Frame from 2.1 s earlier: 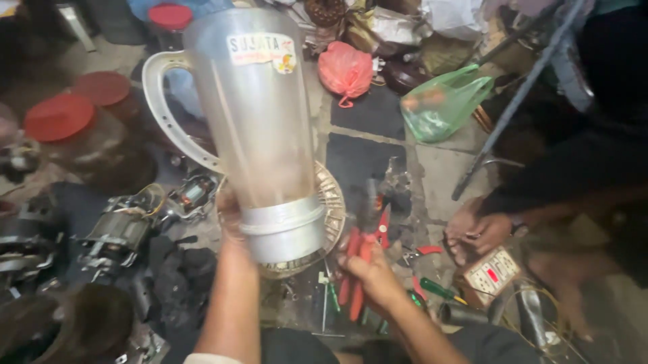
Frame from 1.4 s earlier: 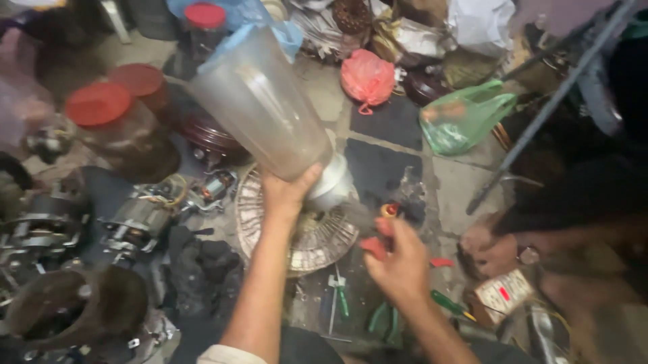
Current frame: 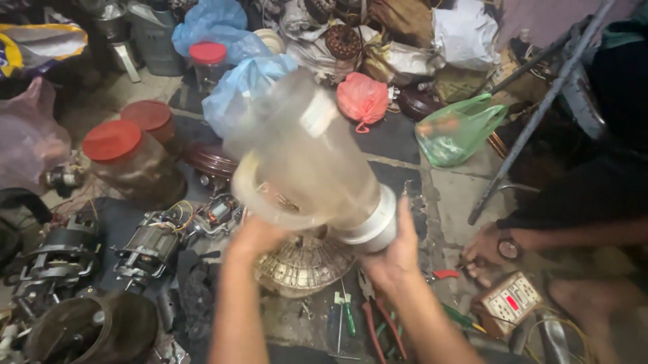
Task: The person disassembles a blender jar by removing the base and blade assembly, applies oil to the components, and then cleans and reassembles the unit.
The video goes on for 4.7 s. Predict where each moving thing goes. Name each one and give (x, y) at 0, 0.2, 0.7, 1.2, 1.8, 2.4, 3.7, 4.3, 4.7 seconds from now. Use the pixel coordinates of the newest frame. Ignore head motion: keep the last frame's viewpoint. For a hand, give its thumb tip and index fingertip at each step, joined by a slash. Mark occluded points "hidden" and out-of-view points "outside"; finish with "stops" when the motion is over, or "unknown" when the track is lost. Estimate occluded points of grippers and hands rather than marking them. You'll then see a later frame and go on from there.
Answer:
clear plastic blender jar: (309, 162) (312, 169) (314, 182) (319, 195) (322, 187) (270, 196) (377, 270) (401, 265) (327, 200)
silver jar base collar: (373, 222) (394, 206) (396, 188) (386, 200) (387, 193) (327, 210) (382, 204) (398, 207) (409, 209)
round metal bushing disc: hidden hidden hidden hidden hidden (323, 208) (376, 227) (371, 233) hidden
left hand: (289, 201)/(291, 175) (231, 169)/(242, 159) (244, 173)/(264, 174) (259, 176)/(274, 183) (264, 171)/(280, 188) (242, 198)/(264, 187) (289, 195)/(335, 171) (335, 192)/(358, 185) (244, 164)/(258, 159)
right hand: (406, 198)/(368, 194) (422, 194)/(394, 182) (399, 181)/(410, 151) (398, 170)/(386, 173) (404, 167)/(396, 168) (294, 249)/(358, 164) (433, 231)/(408, 224) (415, 223)/(396, 219) (437, 192)/(413, 188)

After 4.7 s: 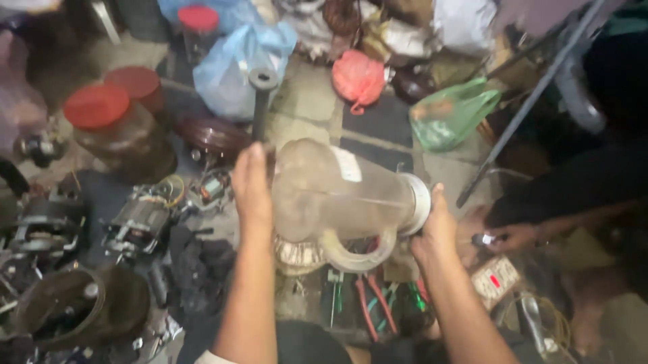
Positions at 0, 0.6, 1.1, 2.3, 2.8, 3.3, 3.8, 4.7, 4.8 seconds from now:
clear plastic blender jar: (336, 192) (363, 193) (339, 195) (351, 203) (347, 203) (354, 201) (354, 194) (369, 200) (371, 200)
silver jar base collar: (415, 203) (408, 170) (378, 137) (385, 163) (380, 159) (390, 163) (443, 132) (463, 254) (466, 254)
left hand: (261, 153)/(272, 149) (380, 228)/(330, 173) (341, 227)/(306, 170) (325, 220)/(322, 170) (326, 221)/(321, 171) (327, 219)/(323, 170) (322, 213)/(320, 172) (386, 180)/(383, 165) (377, 179)/(377, 169)
right hand: (440, 188)/(416, 184) (421, 145)/(419, 167) (335, 140)/(357, 154) (396, 188)/(357, 127) (389, 188)/(366, 126) (398, 186)/(361, 132) (452, 160)/(437, 85) (517, 244)/(470, 227) (520, 246)/(473, 228)

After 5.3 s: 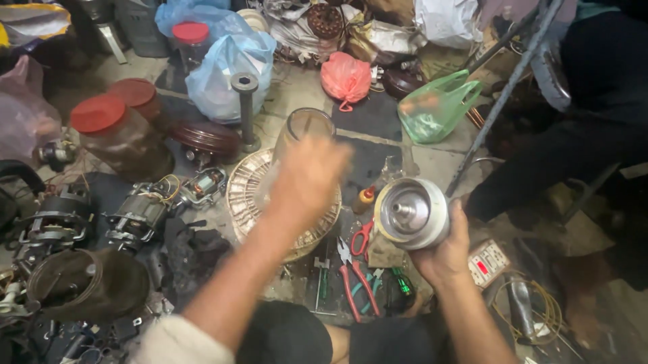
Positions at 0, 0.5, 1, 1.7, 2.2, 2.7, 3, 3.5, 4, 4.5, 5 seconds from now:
silver jar base collar: (412, 213) (394, 229) (360, 227) (349, 226) (341, 232) (346, 231) (364, 246) (362, 246) (346, 223) (327, 96) (328, 105)
round metal bushing disc: (407, 212) (391, 228) (361, 227) (349, 226) (339, 230) hidden hidden hidden hidden (352, 239) (353, 236)
red-handled pliers: (352, 273) (352, 273) (352, 273) (380, 274) (399, 274) (390, 288) (393, 298) (368, 295) (350, 293) stops
left hand: (339, 173)/(346, 158) (383, 237)/(378, 225) (375, 262)/(335, 202) (367, 257)/(330, 204) (306, 228)/(358, 230) (315, 232)/(351, 231) (360, 262)/(357, 235) (381, 280)/(342, 219) (367, 258)/(320, 198) (346, 132)/(297, 71) (334, 151)/(281, 86)
right hand: (460, 200)/(418, 186) (426, 217)/(392, 205) (384, 220)/(362, 216) (348, 286)/(353, 271) (390, 283)/(389, 266) (389, 315)/(390, 275) (384, 317)/(392, 280) (355, 300)/(357, 304) (365, 257)/(372, 237) (359, 250)/(370, 227) (359, 251)/(371, 224)

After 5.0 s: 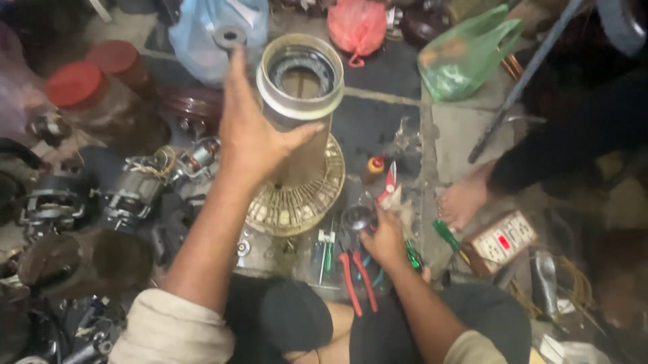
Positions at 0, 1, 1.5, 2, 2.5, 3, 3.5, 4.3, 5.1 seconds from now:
silver jar base collar: (301, 79) (289, 87) stops
round metal bushing disc: (358, 219) (367, 239) (348, 294) (361, 294) (393, 296) (399, 278) (357, 273) (357, 328) (392, 301)
black cleaning rag: (174, 233) (174, 233) (174, 233) (174, 233) (174, 233) (183, 235) (150, 251) outside outside
left hand: (318, 134)/(245, 57) (357, 250)/(355, 234) (316, 275)/(353, 264) (361, 318)/(372, 298) (360, 349)/(359, 332) (164, 235)/(154, 219) (117, 252)/(84, 234) (328, 337)/(326, 316) outside/(338, 345)
right hand: (364, 235)/(378, 206) (384, 244)/(389, 239) (363, 337)/(374, 319) (377, 305)/(382, 285) (410, 292)/(400, 273) (416, 277)/(401, 260) (396, 253)/(357, 248) (374, 320)/(369, 314) (408, 299)/(384, 287)

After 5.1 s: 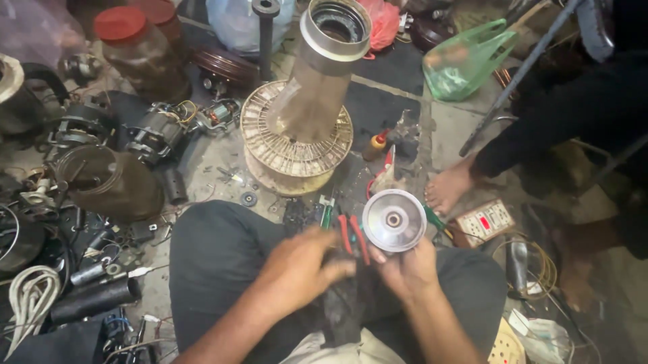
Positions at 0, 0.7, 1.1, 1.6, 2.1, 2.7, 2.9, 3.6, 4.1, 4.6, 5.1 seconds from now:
round metal bushing disc: (394, 219) (307, 246) (295, 218) (191, 188) (157, 180) (272, 170) (291, 173) (303, 178) (307, 180) (307, 178) (307, 184)
black cleaning rag: (342, 293) (314, 294) (318, 272) stops
small steel shaft: hidden (226, 173) (226, 173) (226, 173) (218, 166) (282, 172) (301, 175) (315, 178) (317, 181) (314, 182) (315, 186)
left hand: (352, 272)/(349, 244) (295, 242)/(302, 247) (283, 233)/(276, 211) (174, 186)/(201, 170) (142, 181)/(166, 160) (250, 161)/(271, 154) (269, 163)/(285, 157) (283, 169)/(299, 163) (285, 171)/(301, 166) (286, 173)/(298, 171) (289, 176)/(302, 176)
right hand: (407, 218)/(388, 207) (329, 311)/(326, 298) (327, 234)/(327, 210) (240, 162)/(237, 157) (223, 174)/(229, 167) (292, 188)/(294, 162) (308, 189)/(309, 162) (322, 189)/(322, 166) (324, 191)/(323, 169) (322, 194)/(321, 172) (323, 196)/(322, 176)

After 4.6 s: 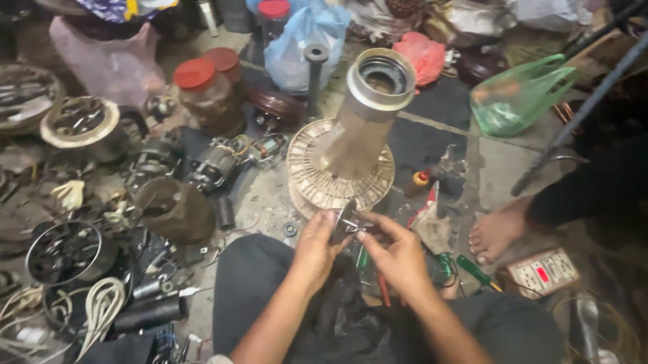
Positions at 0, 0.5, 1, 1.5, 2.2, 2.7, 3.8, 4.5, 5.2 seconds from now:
round metal bushing disc: (345, 220) (345, 226) (345, 225) (341, 226) (313, 217) (179, 134) (196, 135) (218, 143) (243, 155)
small steel shaft: (352, 225) (353, 229) (351, 229) (350, 229) (425, 237) (382, 230) hidden hidden hidden
short dark metal pipe: (225, 212) (225, 212) (225, 212) (225, 212) (225, 212) hidden hidden (264, 182) (256, 171)
left hand: (326, 214)/(338, 212) (329, 217)/(341, 218) (328, 217)/(341, 217) (327, 219)/(344, 214) (298, 213)/(319, 206) (168, 138)/(180, 116) (182, 140)/(196, 126) (220, 153)/(212, 135) (226, 149)/(231, 146)
right hand: (359, 238)/(359, 216) (360, 239)/(360, 220) (358, 239)/(360, 220) (356, 237)/(357, 222) (443, 242)/(442, 236) (400, 237)/(398, 230) (221, 217)/(227, 207) (263, 194)/(275, 171) (237, 178)/(251, 136)

